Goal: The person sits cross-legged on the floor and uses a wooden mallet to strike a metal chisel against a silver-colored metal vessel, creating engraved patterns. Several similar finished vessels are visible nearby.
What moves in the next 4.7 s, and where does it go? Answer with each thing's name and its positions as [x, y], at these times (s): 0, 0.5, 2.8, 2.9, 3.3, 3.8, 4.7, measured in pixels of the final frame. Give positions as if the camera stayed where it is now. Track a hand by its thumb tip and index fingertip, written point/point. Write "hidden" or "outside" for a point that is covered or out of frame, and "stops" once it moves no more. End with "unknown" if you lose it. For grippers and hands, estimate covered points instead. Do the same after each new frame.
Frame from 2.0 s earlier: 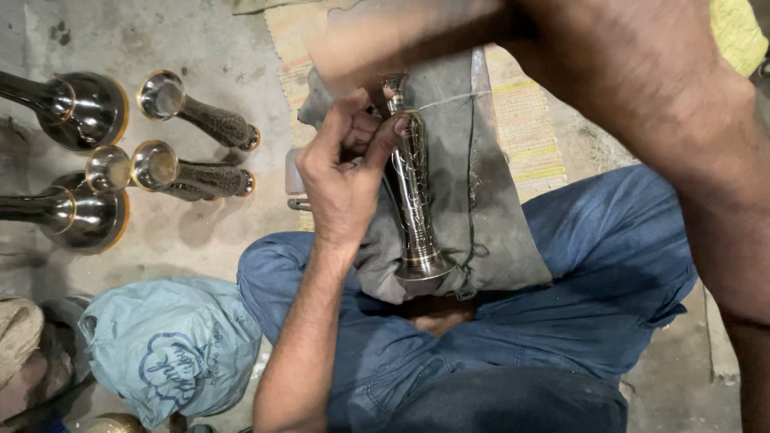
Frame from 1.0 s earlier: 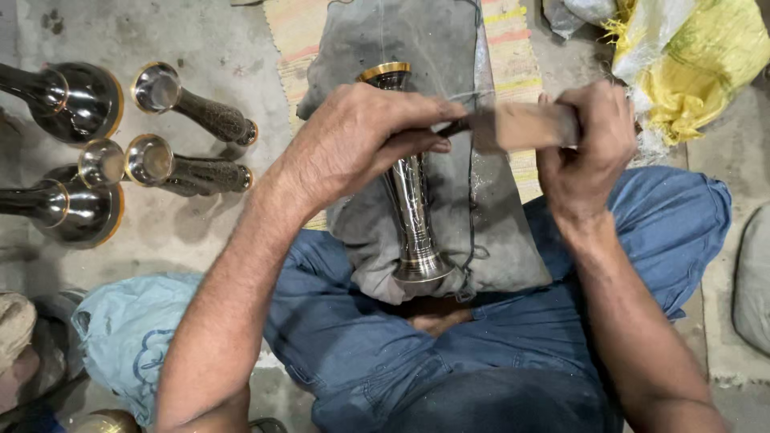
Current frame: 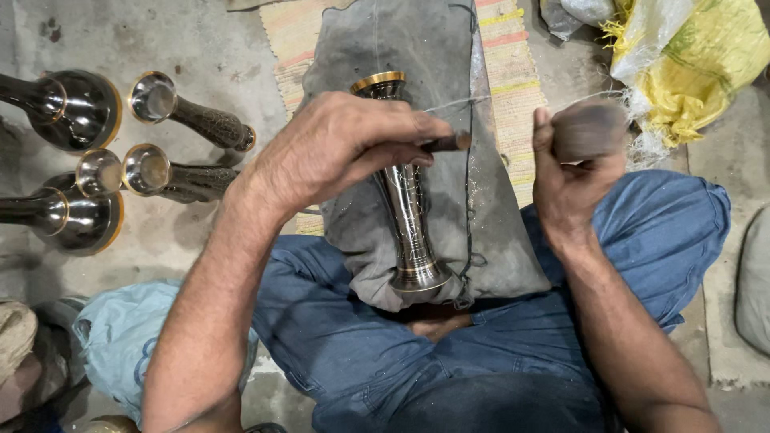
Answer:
wooden block mallet: [585, 135] [577, 119] [494, 15] [501, 21] [556, 25] [530, 95] [580, 161]
metal chisel: [433, 144] [427, 142] [390, 102] [392, 99] [408, 96] [436, 104] [463, 153]
left hand: [423, 164]/[448, 132] [414, 160]/[432, 126] [404, 120]/[384, 87] [405, 122]/[387, 86] [415, 123]/[399, 83] [441, 128]/[437, 84] [452, 165]/[479, 139]
right hand: [535, 116]/[559, 118] [551, 122]/[569, 118] [523, 49]/[568, 13] [525, 46]/[568, 11] [526, 51]/[566, 24] [532, 117]/[554, 97] [527, 119]/[542, 130]

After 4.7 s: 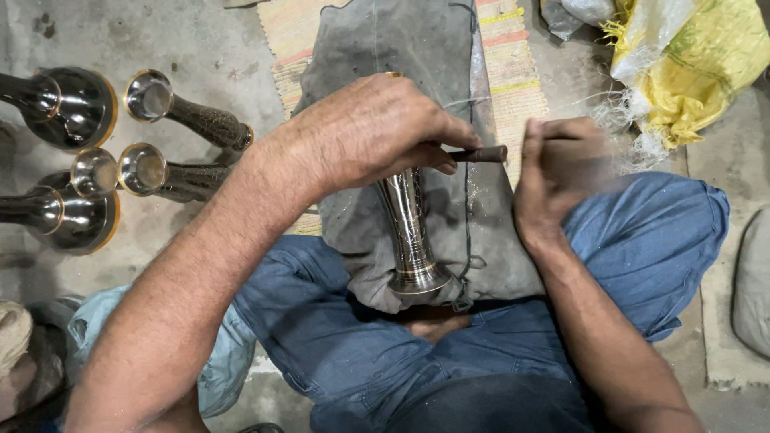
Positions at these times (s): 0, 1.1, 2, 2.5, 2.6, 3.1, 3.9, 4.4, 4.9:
wooden block mallet: [580, 162] [553, 144] [509, 91] [397, 86] [411, 49] [340, 19] [338, 56] [369, 34] [488, 22]
metal chisel: [463, 155] [445, 131] [383, 95] [335, 125] [338, 121] [347, 122] [349, 128] [361, 113] [405, 94]
left hand: [452, 167]/[479, 140] [435, 151]/[458, 113] [395, 122]/[399, 80] [354, 128]/[326, 107] [359, 128]/[334, 107] [366, 129]/[344, 116] [368, 127]/[341, 131] [380, 120]/[357, 112] [413, 113]/[399, 73]
right hand: [527, 119]/[542, 132] [526, 122]/[545, 133] [480, 129]/[505, 84] [391, 129]/[406, 59] [416, 102]/[434, 51] outside outside outside [528, 42]/[561, 1]

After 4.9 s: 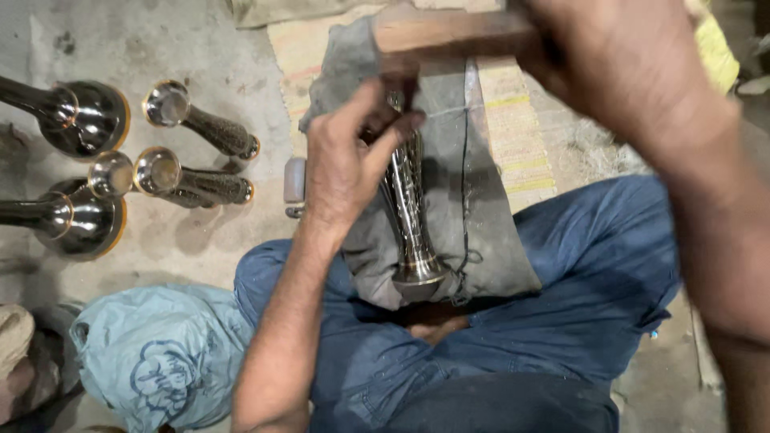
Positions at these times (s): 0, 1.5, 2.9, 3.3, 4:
wooden block mallet: [481, 38] [449, 293] [514, 134] [533, 152] [590, 185]
metal chisel: [407, 102] [368, 155] [430, 152] [437, 160] [450, 196]
left hand: [414, 120]/[401, 83] [381, 164]/[365, 129] [434, 172]/[429, 130] [437, 183]/[441, 144] [434, 210]/[458, 184]
right hand: [517, 56]/[544, 21] [461, 297]/[442, 265] [522, 147]/[535, 133] [522, 163]/[541, 148] [534, 168]/[556, 171]

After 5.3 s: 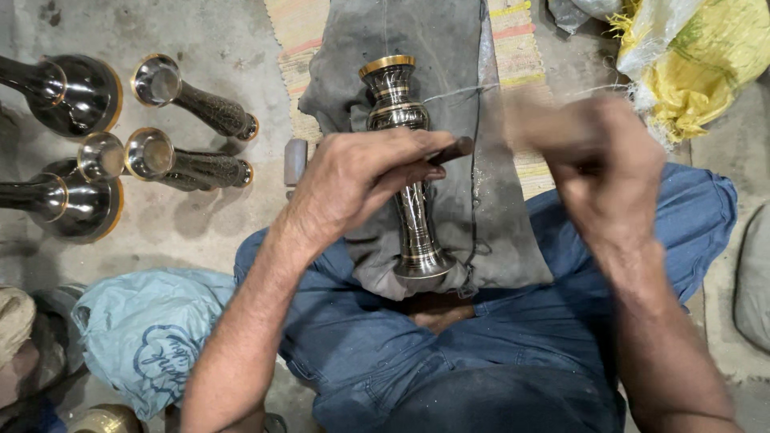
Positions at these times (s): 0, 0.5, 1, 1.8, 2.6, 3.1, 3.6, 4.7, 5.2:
wooden block mallet: [559, 130] [489, 82] [461, 81] [428, 79] [567, 136] [537, 208] [570, 158] [631, 165] [521, 95]
metal chisel: [439, 158] [390, 152] [367, 159] [413, 141] [447, 154] [458, 199] [432, 138] [438, 170] [411, 142]
left hand: [434, 179]/[445, 140] [400, 162]/[391, 133] [386, 163]/[364, 144] [420, 155]/[403, 118] [445, 173]/[453, 132] [413, 195]/[469, 179] [425, 164]/[436, 120] [427, 187]/[453, 151] [409, 158]/[405, 121]
right hand: [558, 139]/[582, 121] [512, 86]/[528, 53] unknown

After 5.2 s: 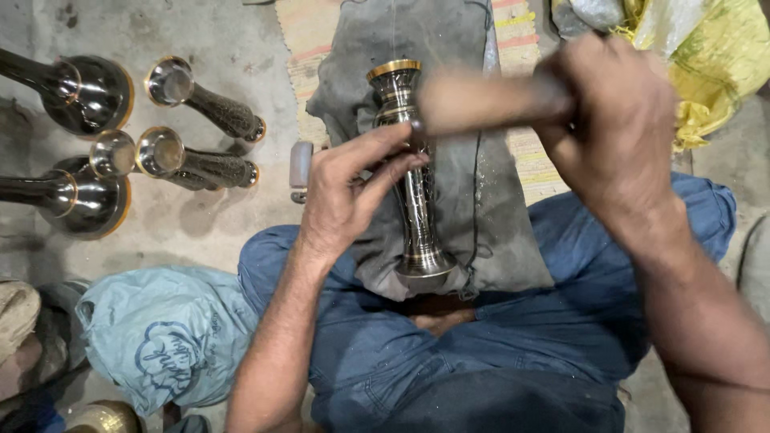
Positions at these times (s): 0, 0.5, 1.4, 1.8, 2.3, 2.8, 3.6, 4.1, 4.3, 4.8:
wooden block mallet: [523, 101] [398, 41] [408, 73] [432, 58] [429, 76] [523, 66] [527, 82] [428, 76] [430, 98] [433, 131]
metal chisel: [415, 144] [379, 139] [329, 189] [366, 147] [390, 130] [443, 131] [418, 123] [377, 150] [377, 157] [339, 171]
left hand: [413, 160]/[410, 124] [388, 158]/[368, 127] [338, 183]/[326, 178] [384, 156]/[364, 124] [405, 148]/[384, 112] [447, 154]/[447, 109] [422, 145]/[405, 101] [391, 156]/[370, 145] [387, 162]/[368, 157] [392, 186]/[367, 179]
right hand: [533, 94]/[554, 79] [454, 40]/[446, 22] [424, 132]/[431, 48] [412, 104]/[417, 66] [421, 139]/[416, 74] [514, 102]/[530, 49] [539, 88]/[566, 66] [483, 42]/[494, 34] [459, 60]/[457, 44] [491, 74]/[492, 65]

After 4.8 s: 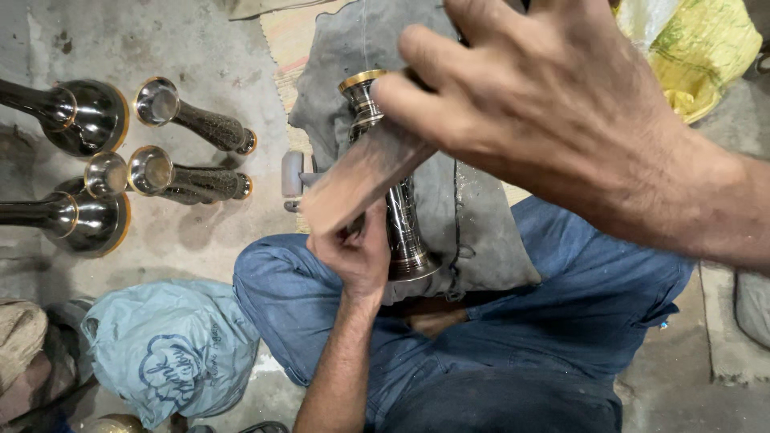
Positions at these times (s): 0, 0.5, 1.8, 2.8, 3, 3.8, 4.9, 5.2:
wooden block mallet: [403, 138] [422, 149] [428, 123] [481, 85] [499, 86] [540, 96] [394, 42] hidden
metal chisel: [322, 180] hidden hidden [396, 120] [414, 124] [431, 143] [359, 162] [358, 166]
left hand: [376, 192]/[351, 186] [366, 191]/[353, 185] [375, 180]/[352, 171] [407, 145]/[394, 93] [415, 151]/[414, 101] [427, 166]/[442, 121] [369, 163]/[338, 138] [364, 163]/[349, 157]
right hand: [455, 79]/[454, 71] [458, 91]/[490, 87] [469, 82]/[498, 72] [479, 104]/[490, 61] [499, 102]/[508, 67] [503, 100]/[528, 85] [463, 51]/[476, 29] unknown

